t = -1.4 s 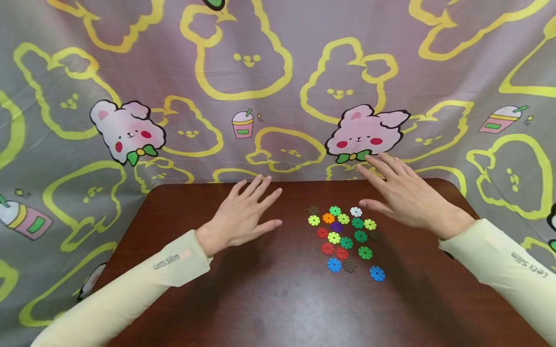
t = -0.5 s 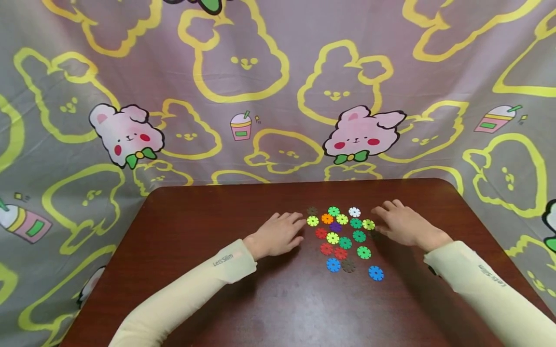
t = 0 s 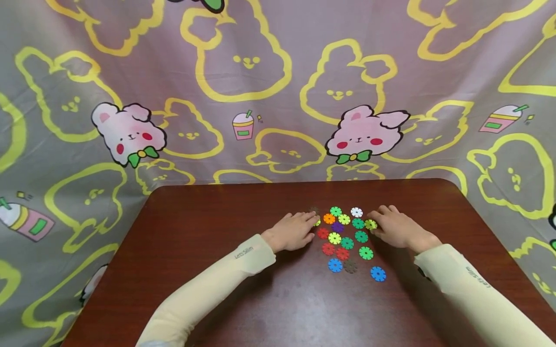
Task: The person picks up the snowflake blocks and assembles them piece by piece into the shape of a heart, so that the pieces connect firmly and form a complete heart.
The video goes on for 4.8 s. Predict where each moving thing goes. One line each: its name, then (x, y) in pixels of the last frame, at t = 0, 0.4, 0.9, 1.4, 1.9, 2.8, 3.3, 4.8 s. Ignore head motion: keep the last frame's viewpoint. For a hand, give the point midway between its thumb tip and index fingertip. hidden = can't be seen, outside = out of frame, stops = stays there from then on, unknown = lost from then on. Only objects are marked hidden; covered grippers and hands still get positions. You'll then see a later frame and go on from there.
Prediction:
yellow snowflake block: (315, 221) (315, 221) (307, 232) (301, 235) (294, 234) (285, 215) (286, 209) (297, 210)
yellow snowflake block: (371, 225) (370, 224) (369, 224) (372, 228) (372, 228) (367, 214) (354, 202) (311, 211)
left hand: (317, 227) (317, 230) (306, 236) (299, 236) (295, 236) (287, 217) (284, 207) (294, 209)
right hand: (370, 227) (369, 227) (369, 228) (372, 230) (371, 228) (369, 215) (356, 203) (314, 215)

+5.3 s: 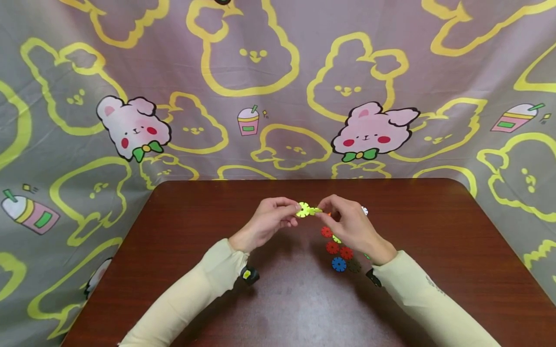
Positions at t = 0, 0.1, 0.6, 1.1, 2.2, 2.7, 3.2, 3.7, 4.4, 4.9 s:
yellow snowflake block: (314, 210) (314, 210) (311, 211) (310, 211) (309, 212) (305, 213) (306, 214) (309, 221) (310, 225) (307, 228)
right hand: (317, 216) (317, 216) (315, 217) (314, 216) (309, 218) (333, 191) (361, 204) (362, 210) (363, 212) (364, 206)

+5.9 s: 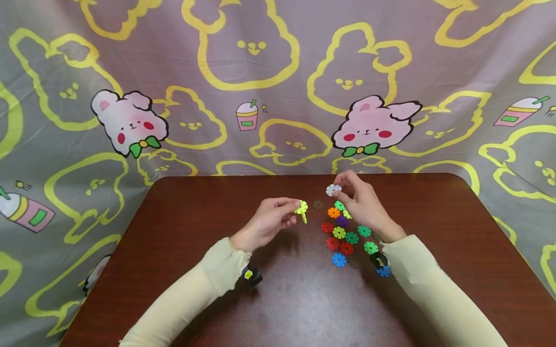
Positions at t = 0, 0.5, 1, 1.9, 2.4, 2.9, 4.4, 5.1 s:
yellow snowflake block: (301, 207) (302, 207) (303, 208) (302, 211) (303, 213) (303, 212) (308, 221) (301, 218)
yellow snowflake block: (304, 218) (305, 219) (305, 220) (303, 222) (303, 225) (302, 223) (318, 234) (314, 229)
white snowflake block: (334, 190) (319, 202) (317, 204) (315, 208) (314, 211) (313, 208) (314, 214) (306, 209)
left hand: (301, 205) (302, 205) (303, 205) (303, 208) (304, 211) (305, 209) (316, 225) (309, 220)
right hand: (334, 190) (318, 204) (316, 206) (312, 211) (313, 214) (311, 212) (315, 216) (334, 226)

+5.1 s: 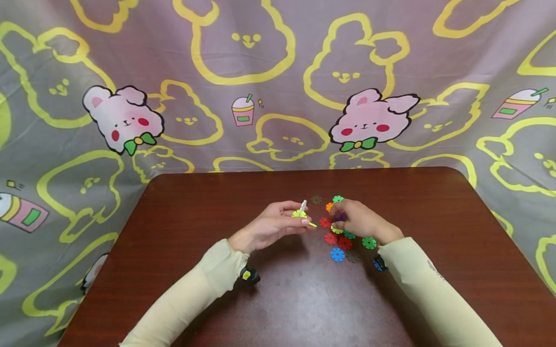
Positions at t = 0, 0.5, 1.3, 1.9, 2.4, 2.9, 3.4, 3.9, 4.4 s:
yellow snowflake block: (299, 214) (299, 211) (296, 203) (297, 202) (299, 202) stops
yellow snowflake block: (312, 225) (310, 218) (308, 205) stops
white snowflake block: (303, 205) (301, 203) (295, 193) (296, 193) (298, 192) stops
yellow snowflake block: (337, 228) (336, 227) (331, 210) (324, 204) stops
left hand: (307, 216) (303, 210) (301, 202) (301, 200) (303, 201) (305, 208) stops
right hand: (332, 222) (333, 227) (329, 209) (321, 203) (319, 203) (320, 201) stops

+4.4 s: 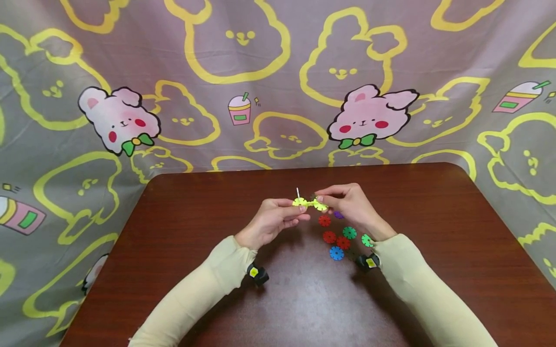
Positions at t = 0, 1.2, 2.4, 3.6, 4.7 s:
yellow snowflake block: (300, 202) (296, 211) (296, 215) (294, 213) (292, 212)
white snowflake block: (298, 193) (292, 199) (289, 201) (286, 200) (282, 201)
yellow snowflake block: (320, 204) (316, 204) (315, 204) (310, 201) (308, 197)
red snowflake block: (325, 220) (325, 220) (322, 222) (323, 207) (323, 199)
right hand: (315, 197) (322, 206) (324, 224) (323, 208) (324, 202)

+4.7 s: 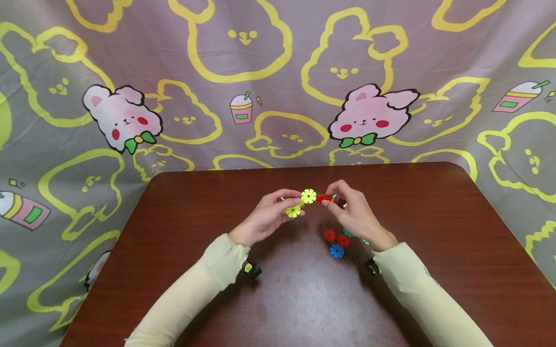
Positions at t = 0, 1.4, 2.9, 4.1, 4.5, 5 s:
red snowflake block: (324, 198) (316, 204) (316, 204) (314, 202) (310, 200) (308, 201)
right hand: (325, 201) (317, 208) (314, 210) (312, 207) (330, 196) (340, 206)

